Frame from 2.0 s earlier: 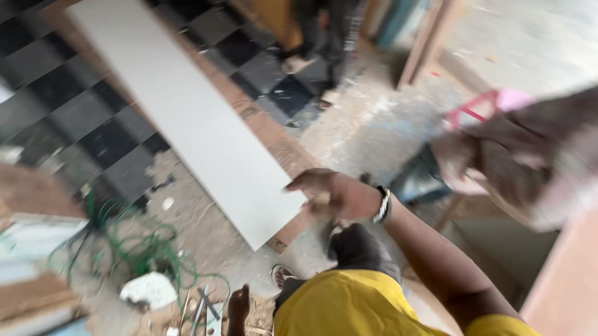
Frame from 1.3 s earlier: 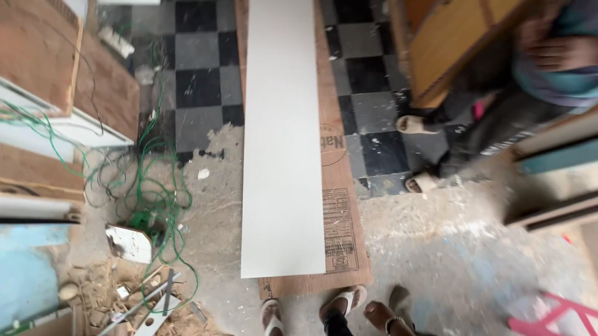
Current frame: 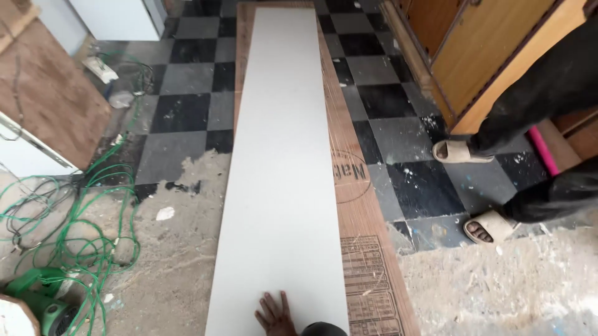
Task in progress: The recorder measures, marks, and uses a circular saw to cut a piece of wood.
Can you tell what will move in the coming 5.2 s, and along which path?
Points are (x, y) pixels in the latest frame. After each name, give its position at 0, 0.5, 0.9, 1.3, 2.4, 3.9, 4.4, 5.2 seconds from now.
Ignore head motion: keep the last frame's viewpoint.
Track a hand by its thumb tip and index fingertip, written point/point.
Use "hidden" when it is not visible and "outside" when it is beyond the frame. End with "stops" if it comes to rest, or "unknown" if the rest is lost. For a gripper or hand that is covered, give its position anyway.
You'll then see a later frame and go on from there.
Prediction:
long white laminate sheet: (282, 126) (277, 144) (281, 152) (283, 152) (294, 249) stops
left hand: (295, 317)/(281, 288) outside/(262, 304) outside outside outside outside/(286, 321) outside/(284, 327) outside/(280, 327)

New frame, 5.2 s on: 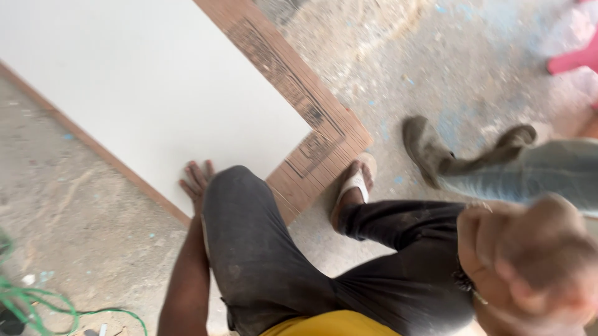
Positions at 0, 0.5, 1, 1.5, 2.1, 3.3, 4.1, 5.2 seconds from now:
pink pen: hidden (425, 169) (336, 128) (304, 79) (284, 112) (310, 123) (340, 131) (329, 133)
left hand: (231, 181)/(206, 162) (230, 180)/(205, 161) (224, 139)/(234, 129) (283, 133)/(275, 119) (280, 155)/(267, 137) (283, 125)/(289, 129) (304, 125)/(310, 130) (307, 130)/(312, 126)
right hand: (537, 207)/(552, 253) (369, 187)/(369, 189) (322, 152)/(317, 147) (301, 103)/(296, 102) (273, 128)/(273, 128) (294, 128)/(287, 129) (324, 139)/(315, 133) (312, 144)/(305, 132)

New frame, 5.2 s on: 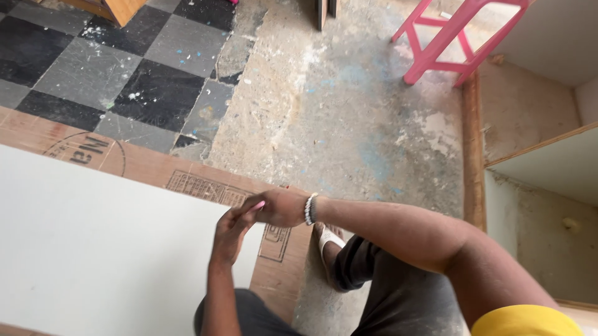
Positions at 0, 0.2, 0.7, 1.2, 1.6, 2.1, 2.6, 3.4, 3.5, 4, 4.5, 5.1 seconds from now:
pink pen: (257, 206) (272, 200) (284, 221) (259, 228) (256, 237) (271, 231) (260, 229) (263, 226) (264, 227) (264, 229) (262, 231) (256, 233)
left hand: (246, 213)/(250, 209) (254, 211)/(257, 207) (258, 211)/(261, 209) (234, 222)/(239, 220) (230, 223)/(236, 223) (244, 217)/(248, 219) (233, 221)/(240, 224) (238, 219)/(247, 222) (239, 219)/(248, 221) (239, 221)/(249, 222) (237, 222)/(245, 225) (232, 226)/(240, 228)
right hand: (248, 221)/(240, 215) (259, 213)/(253, 207) (272, 232)/(259, 221) (249, 240)/(239, 228) (246, 249)/(236, 237) (259, 242)/(249, 231) (249, 242)/(237, 230) (254, 239)/(245, 230) (256, 239)/(246, 230) (255, 242)/(244, 232) (253, 244)/(242, 236) (247, 246)/(237, 239)

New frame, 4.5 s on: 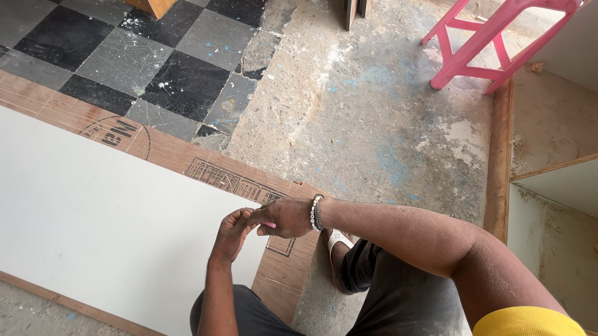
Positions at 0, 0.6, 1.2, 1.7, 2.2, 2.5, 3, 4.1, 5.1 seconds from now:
pink pen: (268, 224) (262, 225) (262, 221) (246, 170) (226, 140) (236, 120) outside hidden (267, 134)
blue tape measure: hidden hidden hidden hidden hidden hidden outside (284, 217) (232, 245)
left hand: (245, 214)/(254, 217) (240, 217)/(248, 220) (241, 215)/(249, 220) (220, 218)/(230, 216) (233, 247)/(224, 245) (235, 244)/(225, 243) (239, 243)/(229, 240) (302, 224)/(274, 205) (241, 240)/(225, 238)
right hand: (258, 235)/(249, 227) (252, 237)/(244, 229) (253, 233)/(244, 225) (228, 174)/(220, 182) (207, 134)/(199, 138) (212, 117)/(208, 109) outside (285, 211)/(281, 209) (275, 153)/(276, 150)

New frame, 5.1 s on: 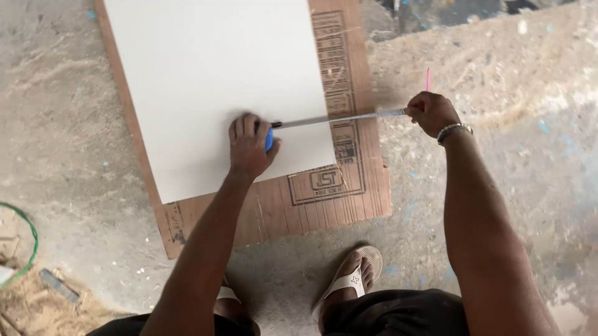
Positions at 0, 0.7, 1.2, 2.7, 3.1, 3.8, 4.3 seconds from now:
pink pen: (428, 84) (428, 103) (420, 104) (362, 154) (360, 153) (362, 153) (373, 148)
blue tape measure: (266, 138) (282, 162) (284, 169) (279, 133) stops
left hand: (279, 145)/(269, 127) (294, 154)/(292, 149) (295, 158)/(295, 153) (287, 123)/(286, 123) (289, 122)/(286, 123) stops
right hand: (408, 112)/(411, 110) (415, 130)/(417, 129) (409, 132)/(410, 131) (342, 150)/(350, 149) (340, 149)/(349, 149) (343, 149)/(350, 149) (354, 148)/(359, 149)

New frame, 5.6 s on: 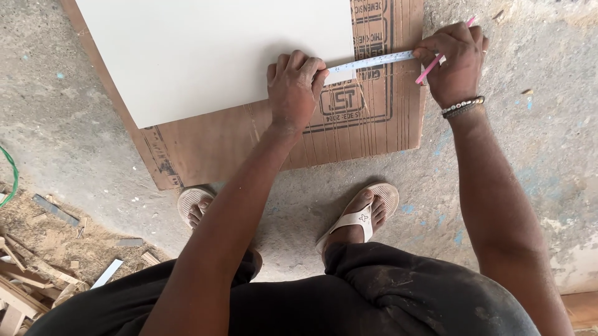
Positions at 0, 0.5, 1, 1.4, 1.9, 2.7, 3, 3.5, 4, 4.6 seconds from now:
pink pen: (441, 56) (445, 53) (451, 53) (469, 63) (419, 80) (398, 77) (385, 73) (378, 76) stops
right hand: (419, 52)/(423, 53) (421, 52)/(426, 50) (426, 56)/(433, 49) (462, 29)/(456, 36) (437, 61)/(399, 71) (376, 74)/(379, 71) (366, 69)/(369, 67) (358, 72)/(363, 73) stops

